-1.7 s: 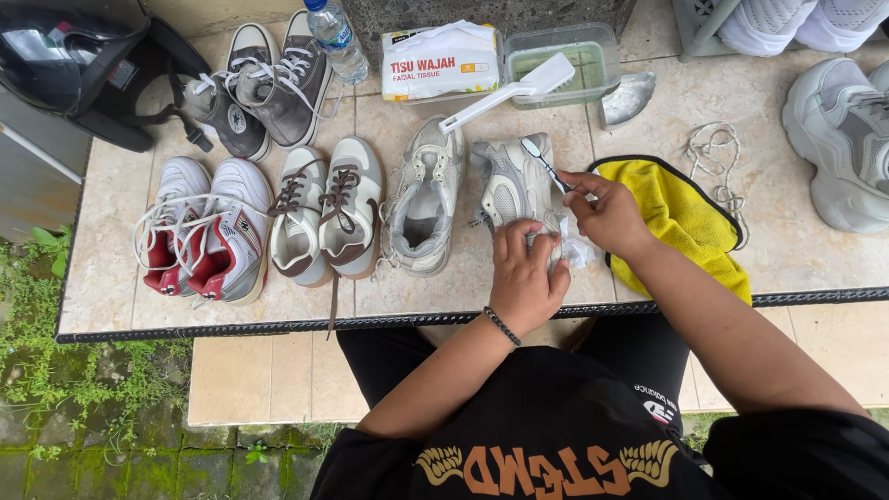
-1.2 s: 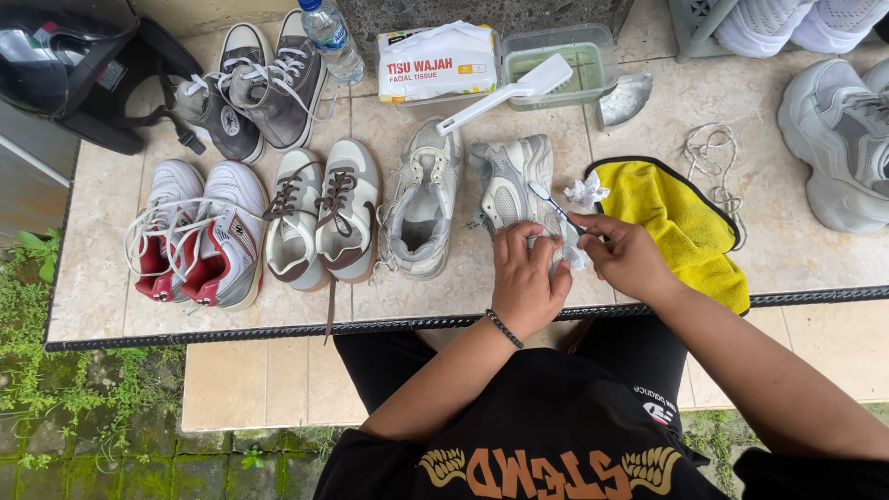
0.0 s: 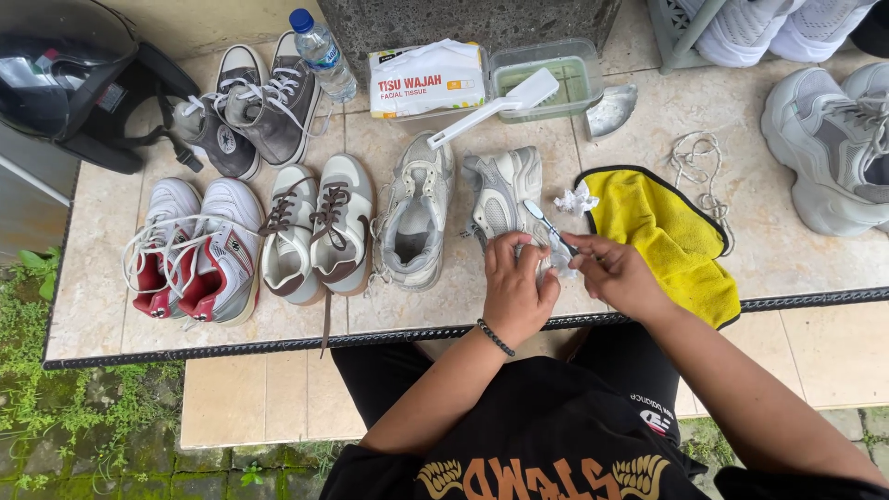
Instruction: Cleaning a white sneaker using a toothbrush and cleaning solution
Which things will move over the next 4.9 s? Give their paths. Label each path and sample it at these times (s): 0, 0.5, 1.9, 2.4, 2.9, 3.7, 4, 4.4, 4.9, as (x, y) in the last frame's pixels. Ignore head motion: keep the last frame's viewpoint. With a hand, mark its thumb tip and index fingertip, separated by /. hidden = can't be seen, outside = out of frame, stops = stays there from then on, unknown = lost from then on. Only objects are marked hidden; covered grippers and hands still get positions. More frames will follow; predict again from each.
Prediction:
black and white toothbrush: (551, 229) (556, 187) (550, 231) (543, 216) (523, 188) (556, 233) (564, 180) (583, 164) (521, 147)
crumpled white tissue: (575, 200) (575, 200) (575, 200) (575, 200) (575, 200) (575, 200) (575, 200) (570, 201) (527, 183)
right hand: (579, 261)/(566, 237) (572, 220)/(563, 196) (583, 262)/(568, 238) (576, 246)/(559, 224) (551, 215)/(536, 194) (587, 263)/(572, 239) (585, 213)/(575, 187) (567, 209)/(584, 195) (522, 189)/(524, 177)

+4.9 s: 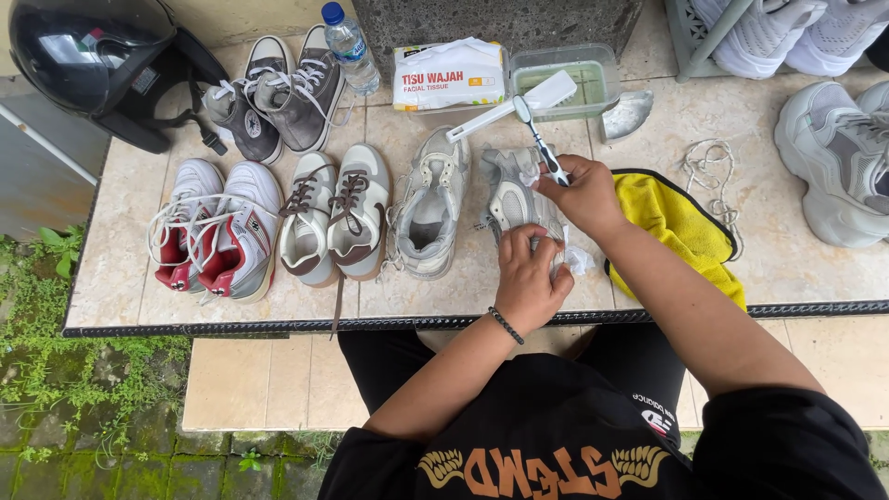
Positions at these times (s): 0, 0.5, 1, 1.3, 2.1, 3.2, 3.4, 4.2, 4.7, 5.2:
black and white toothbrush: (539, 140) (561, 116) (554, 115) (547, 138) (570, 191) (566, 196) (566, 169) (564, 208) (563, 190) (562, 201)
white and grey sneaker: (522, 204) (525, 203) (524, 203) (523, 203) (523, 201) (523, 199) (522, 200) (518, 194) (516, 186) (522, 185)
crumpled white tissue: (543, 175) (544, 158) (545, 159) (548, 184) (594, 198) stops
left hand: (562, 270)/(556, 252) (566, 270)/(559, 253) (564, 270)/(557, 252) (563, 269)/(556, 251) (559, 268)/(553, 250) (558, 266)/(551, 250) (557, 266)/(552, 250) (555, 262)/(549, 239) (548, 254)/(541, 236) (554, 253)/(547, 236)
right hand: (537, 181)/(540, 170) (548, 164)/(553, 160) (553, 161)/(555, 154) (550, 186)/(548, 178) (590, 213)/(579, 198) (587, 220)/(577, 204) (587, 194)/(576, 179) (595, 233)/(577, 209) (593, 211)/(572, 194) (597, 221)/(572, 205)

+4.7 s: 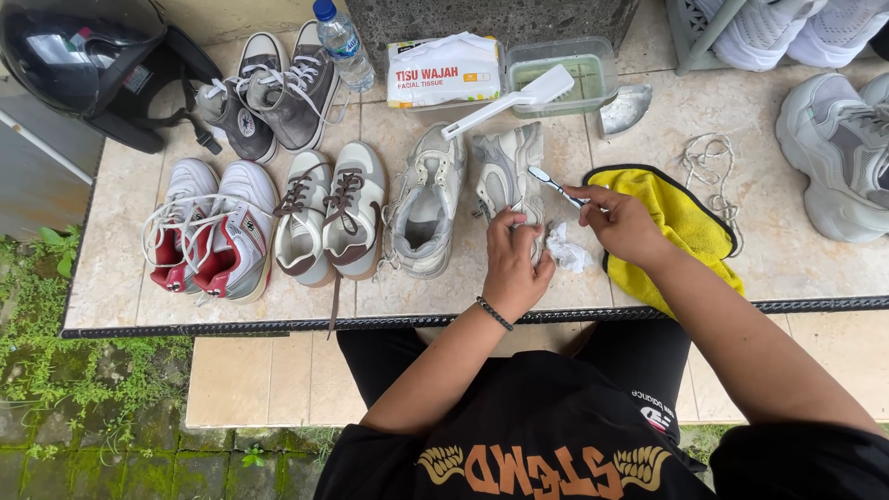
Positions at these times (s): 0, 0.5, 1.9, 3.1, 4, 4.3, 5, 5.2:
black and white toothbrush: (558, 187) (557, 199) (564, 207) (581, 221) (568, 195) (589, 228) (571, 209) (585, 231)
white and grey sneaker: (510, 185) (516, 184) (522, 186) stops
left hand: (543, 253)/(537, 236) (549, 252)/(542, 235) (573, 262)/(556, 238) (579, 267)/(561, 242) (574, 262)/(555, 239) stops
right hand: (589, 208)/(567, 191) (593, 219)/(567, 203) (598, 231)/(578, 213) (615, 249)/(597, 229) (598, 220)/(581, 202) (626, 262)/(610, 242) (600, 234)/(583, 215) (626, 263)/(609, 246)

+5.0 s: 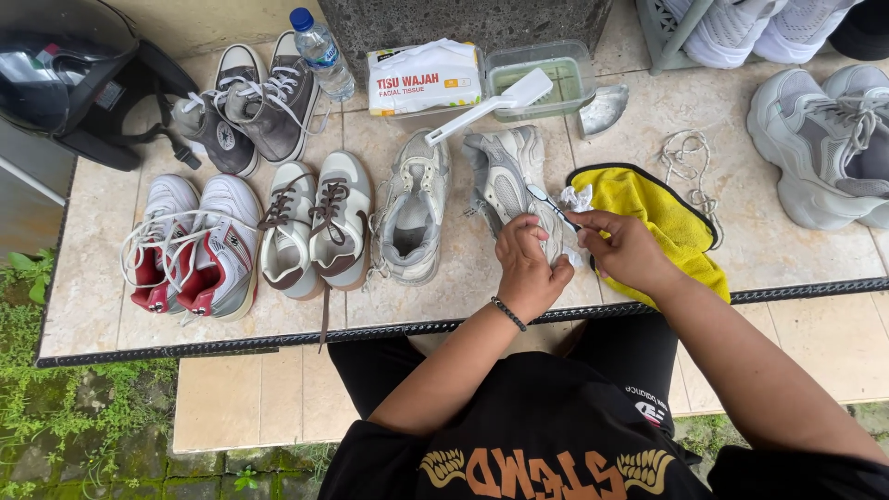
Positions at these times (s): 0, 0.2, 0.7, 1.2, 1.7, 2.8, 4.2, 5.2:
black and white toothbrush: (557, 211) (572, 232) (570, 230) (569, 216) (574, 231) (567, 218) (548, 167) (551, 184)
left hand: (563, 262)/(543, 242) (559, 261)/(538, 240) (559, 259)/(538, 240) (555, 261)/(535, 240) (552, 262)/(528, 229) (548, 268)/(530, 231) stops
right hand: (586, 235)/(569, 216) (613, 262)/(596, 246) (608, 260)/(592, 241) (602, 247)/(586, 229) (600, 262)/(590, 235) (600, 246)/(581, 223) (575, 193)/(559, 171) (578, 205)/(562, 185)

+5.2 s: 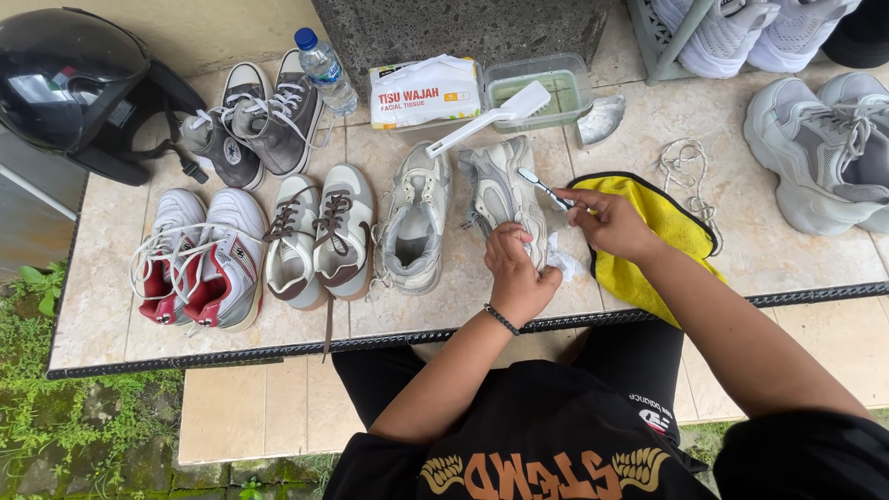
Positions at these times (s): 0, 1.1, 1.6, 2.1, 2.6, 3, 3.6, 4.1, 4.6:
black and white toothbrush: (547, 192) (540, 109) (509, 146) (532, 103) (529, 133) (508, 163) (523, 157) (517, 157) (522, 148)
crumpled white tissue: (563, 260) (532, 147) (516, 164) (530, 142) (527, 166) (511, 184) (524, 181) (523, 170) (519, 174)
right hand: (575, 212)/(558, 193) (534, 148)/(534, 130) (521, 166)/(522, 168) (532, 140)/(529, 127) (532, 175)/(527, 169) (517, 190)/(518, 186) (529, 188)/(526, 185) (520, 186)/(520, 168) (520, 175)/(525, 167)

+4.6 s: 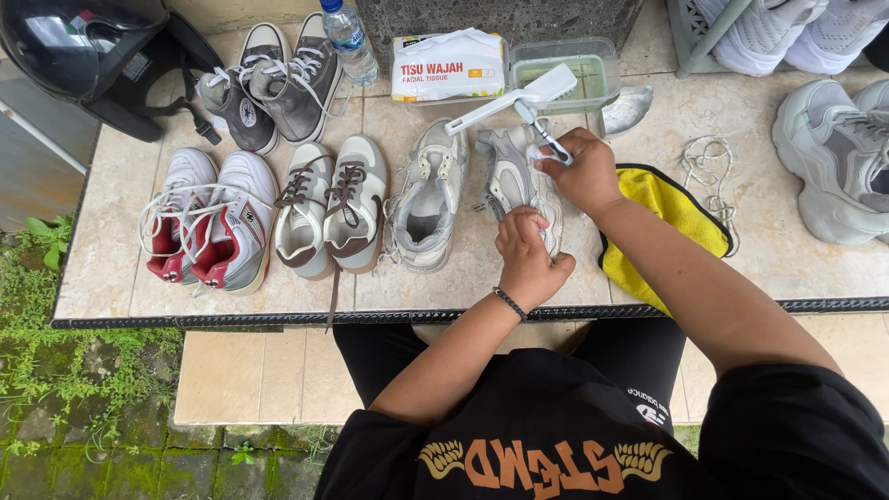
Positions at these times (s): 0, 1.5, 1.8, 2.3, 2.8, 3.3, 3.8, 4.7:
black and white toothbrush: (543, 132) (552, 168) (581, 164) (616, 164) (607, 84) (607, 70) (629, 78) (632, 137)
crumpled white tissue: (539, 157) (553, 200) (568, 198) (580, 252) stops
left hand: (557, 260)/(543, 230) (564, 261)/(550, 230) (557, 257)/(539, 228) (571, 256)/(544, 222) (568, 260)/(550, 225) (570, 258)/(548, 224) (574, 259)/(549, 224) (581, 260)/(553, 224)
right hand: (539, 160)/(544, 152) (562, 200)/(567, 195) (576, 198)/(578, 196) (616, 198)/(625, 191) (619, 113)/(620, 99) (626, 92)/(611, 77) (637, 118)/(637, 99) (647, 163)/(643, 147)

